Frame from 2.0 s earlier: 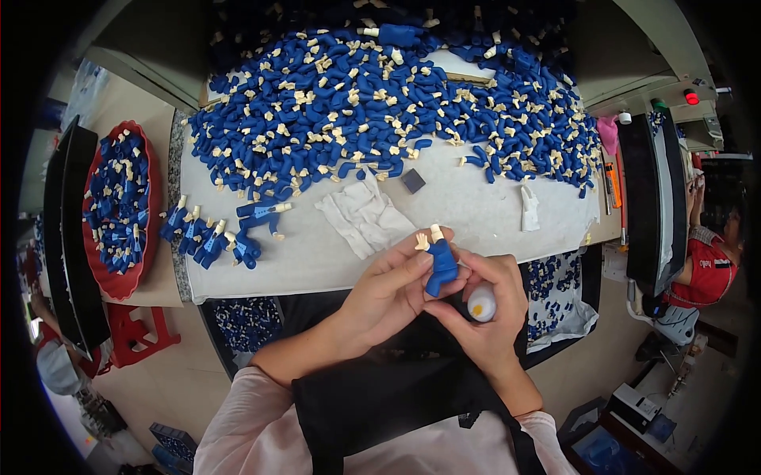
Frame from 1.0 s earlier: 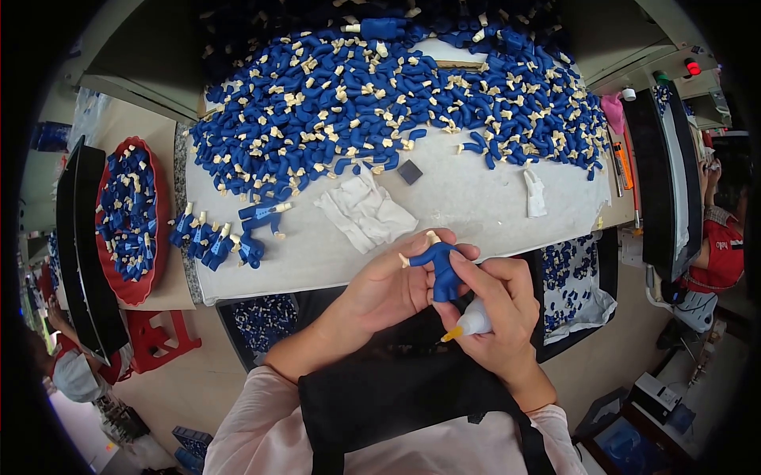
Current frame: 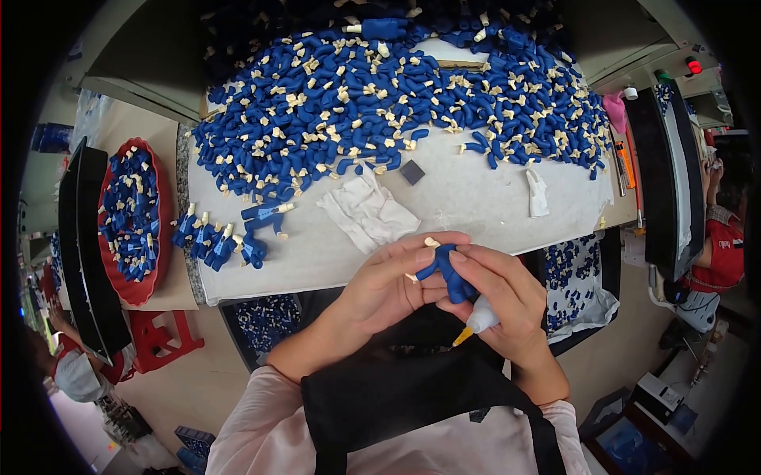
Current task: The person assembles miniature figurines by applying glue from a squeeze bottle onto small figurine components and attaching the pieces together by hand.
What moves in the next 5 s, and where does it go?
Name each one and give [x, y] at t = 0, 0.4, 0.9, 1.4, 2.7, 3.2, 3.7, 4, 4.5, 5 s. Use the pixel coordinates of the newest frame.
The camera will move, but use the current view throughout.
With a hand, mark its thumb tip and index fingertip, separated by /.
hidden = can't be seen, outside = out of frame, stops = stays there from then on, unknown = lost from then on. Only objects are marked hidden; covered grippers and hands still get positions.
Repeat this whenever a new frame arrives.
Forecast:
glue squeeze bottle with yellow nozzle: [482, 316] [486, 305] [480, 320] [490, 270] [502, 276] [542, 243] [561, 214] [528, 271] [506, 202] [474, 202]
blue-suited figurine with two arms: [451, 271] [453, 270] [440, 275] [449, 251] [448, 252] [444, 247] [442, 238] [443, 243] [382, 232] [375, 235]
small folded white tissue: [537, 194] [537, 194] [537, 194] [537, 194] [537, 194] [537, 194] [538, 205] [485, 233] [487, 186] hidden
small red and dark square pad: [411, 172] [411, 172] [411, 172] [411, 172] [411, 172] [411, 172] [411, 172] [411, 172] [411, 172] [419, 198]
left hand: [423, 250]/[461, 236] [426, 243]/[462, 234] [411, 226]/[460, 224] [435, 242]/[449, 216] [444, 262]/[447, 233] [441, 274]/[449, 215] [428, 246]/[447, 208] [442, 258]/[449, 213] [396, 253]/[379, 201] [353, 234]/[374, 203]
right hand: [450, 296]/[459, 258] [450, 297]/[460, 255] [441, 303]/[446, 272] [456, 273]/[468, 243] [464, 261]/[472, 245] [505, 231]/[520, 202] [539, 202]/[544, 192] [493, 243]/[495, 230] [476, 194]/[481, 171] [431, 205]/[430, 184]

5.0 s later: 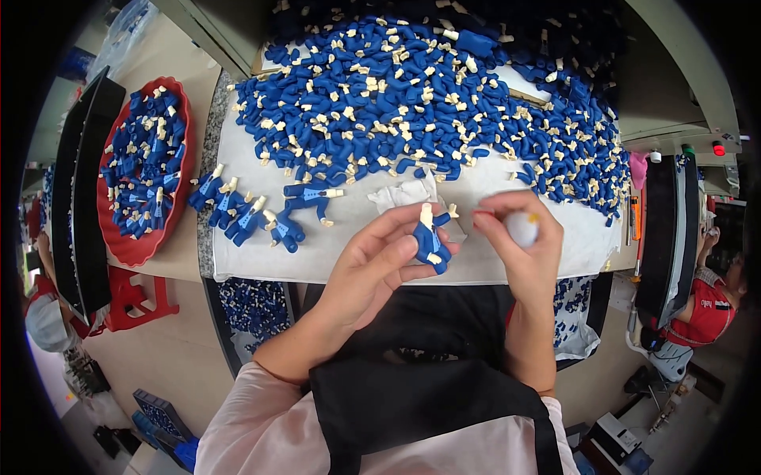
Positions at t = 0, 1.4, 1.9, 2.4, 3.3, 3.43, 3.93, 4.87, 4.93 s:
glue squeeze bottle with yellow nozzle: [521, 228] [511, 258] [506, 266] [506, 260] [528, 232] [545, 242] [531, 256] [564, 264] [568, 265]
blue-suited figurine with two arms: [429, 241] [452, 254] [449, 252] [449, 252] [441, 241] [416, 245] hidden hidden hidden
small red and dark square pad: [474, 214] [462, 247] [460, 249] [461, 247] [488, 220] [491, 215] stops
armless blue figurine body: [473, 43] [473, 43] [473, 43] [473, 43] [473, 43] [473, 43] [473, 43] [506, 131] [514, 193]
left hand: [411, 236]/[430, 209] [447, 257]/[455, 226] [439, 248]/[448, 222] [436, 245]/[448, 225] [418, 222]/[448, 212] [388, 224]/[417, 206] [133, 188]/[118, 175] [506, 146]/[501, 115] [514, 210]/[514, 177]
right hand: [480, 222]/[485, 202] [465, 250]/[470, 241] [468, 254]/[473, 246] [466, 241]/[478, 236] [501, 218]/[511, 208] [519, 223]/[529, 209] [508, 240]/[519, 227] [543, 273]/[570, 239] [548, 278]/[572, 240]

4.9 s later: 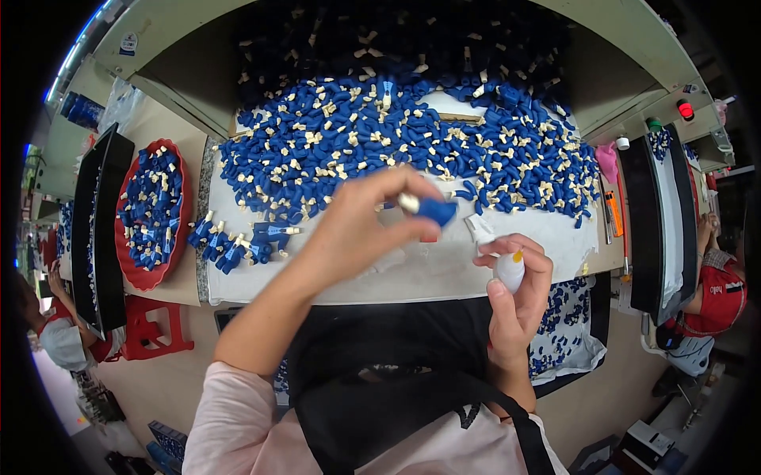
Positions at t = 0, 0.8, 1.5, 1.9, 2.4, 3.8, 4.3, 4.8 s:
glue squeeze bottle with yellow nozzle: [509, 272] [510, 343] [528, 304] [532, 295] [558, 258] [703, 260] [691, 101] [680, 49]
armless blue figurine body: [433, 210] [429, 293] [412, 282] [414, 273] [418, 227] [375, 237] [391, 229] hidden
left hand: [433, 226]/[429, 196] [413, 281]/[444, 264] [395, 276]/[419, 260] [389, 263]/[410, 247] [394, 219]/[398, 207] [344, 223]/[363, 216] [377, 233]/[382, 222] [363, 210]/[367, 198]
right hand: [490, 287]/[509, 246] [467, 367]/[533, 331] [512, 314]/[536, 293] [525, 307]/[533, 284] [542, 265]/[561, 242] [692, 245]/[697, 241] [683, 92]/[685, 95] [671, 31]/[676, 38]

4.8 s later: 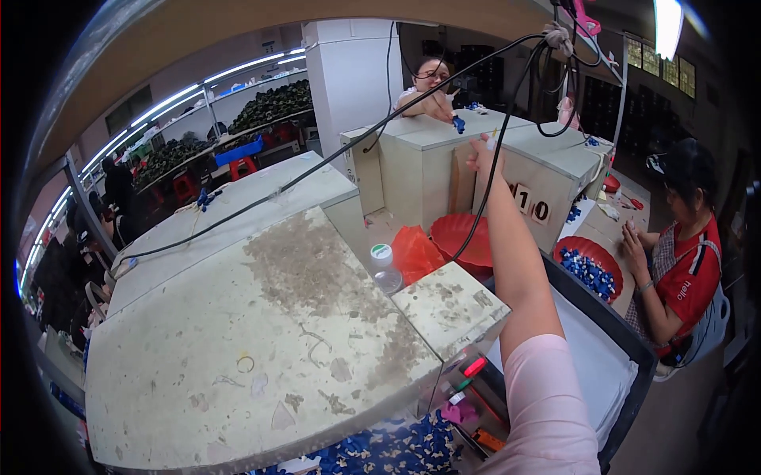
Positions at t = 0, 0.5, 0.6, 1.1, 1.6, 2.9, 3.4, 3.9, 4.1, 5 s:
glue squeeze bottle with yellow nozzle: [490, 145] [498, 142] [511, 154] [623, 332] [599, 411] outside outside outside outside [552, 465]
blue-suited figurine with outstretched arm: [458, 123] [471, 143] [494, 152] [681, 373] hidden outside hidden hidden hidden outside
right hand: [469, 139]/[481, 134] [482, 138]/[486, 134] [496, 148]/[500, 144] [592, 322]/[607, 295] [565, 406]/[584, 384] outside/[447, 452] outside outside outside/[499, 462] [519, 457]/[536, 440]

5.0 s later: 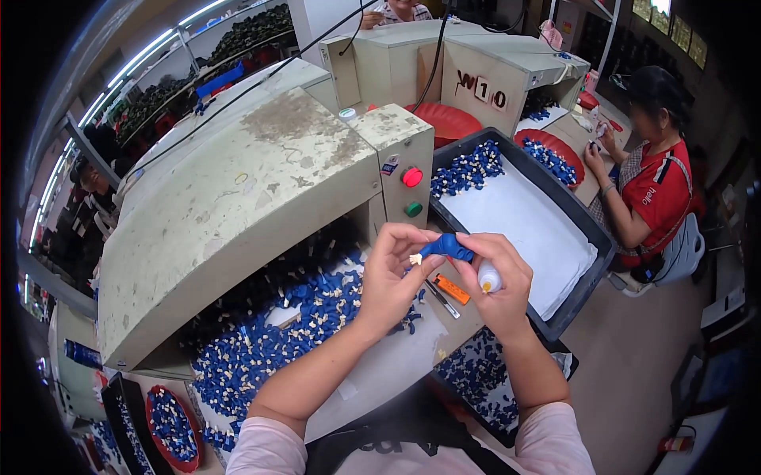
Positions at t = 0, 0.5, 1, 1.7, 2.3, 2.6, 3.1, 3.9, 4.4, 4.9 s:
glue squeeze bottle with yellow nozzle: [489, 278] [523, 210] [476, 89] [455, 70] [559, 246] [508, 373] [395, 400] [367, 416] [359, 421] [364, 409]
blue-suited figurine with outstretched arm: [445, 248] [490, 182] [445, 79] [377, 32] [377, 32] hidden hidden hidden hidden hidden
left hand: [439, 259]/[428, 243] [431, 279]/[423, 247] [318, 344]/[320, 334] [311, 346]/[315, 341] [291, 425]/[292, 415] [262, 443]/[261, 433] [294, 415]/[284, 401] [300, 408]/[309, 387] [288, 413]/[288, 394] [284, 407]/[290, 390]
right hand: [457, 266]/[465, 239] [497, 202]/[502, 196] [457, 88]/[458, 91] [440, 67]/[445, 65] [544, 227]/[544, 217] [494, 359]/[496, 343] [375, 399]/[375, 389] [346, 417]/[346, 409] [340, 423]/[339, 415] [358, 415]/[352, 392]

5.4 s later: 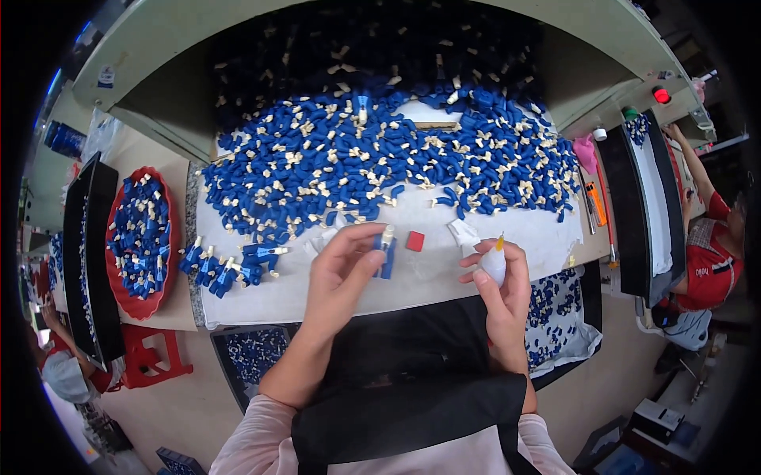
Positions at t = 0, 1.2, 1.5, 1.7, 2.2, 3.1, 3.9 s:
glue squeeze bottle with yellow nozzle: [492, 265] [543, 285] [545, 286] [542, 285] [521, 298] [408, 334] [416, 307]
large crumpled white tissue: [323, 241] [323, 241] [323, 241] [323, 241] [323, 241] [323, 241] [410, 255]
left hand: [380, 256]/[383, 228] [412, 260]/[419, 237] [396, 271]/[411, 242] [390, 269]/[405, 239] [315, 265]/[318, 245] [324, 257]/[305, 246] [380, 269]/[394, 263]
right hand: [477, 278]/[487, 251] [552, 272]/[550, 258] [559, 270]/[553, 255] [554, 271]/[548, 254] [533, 281]/[527, 259] [397, 330]/[391, 301] [403, 303]/[401, 272]

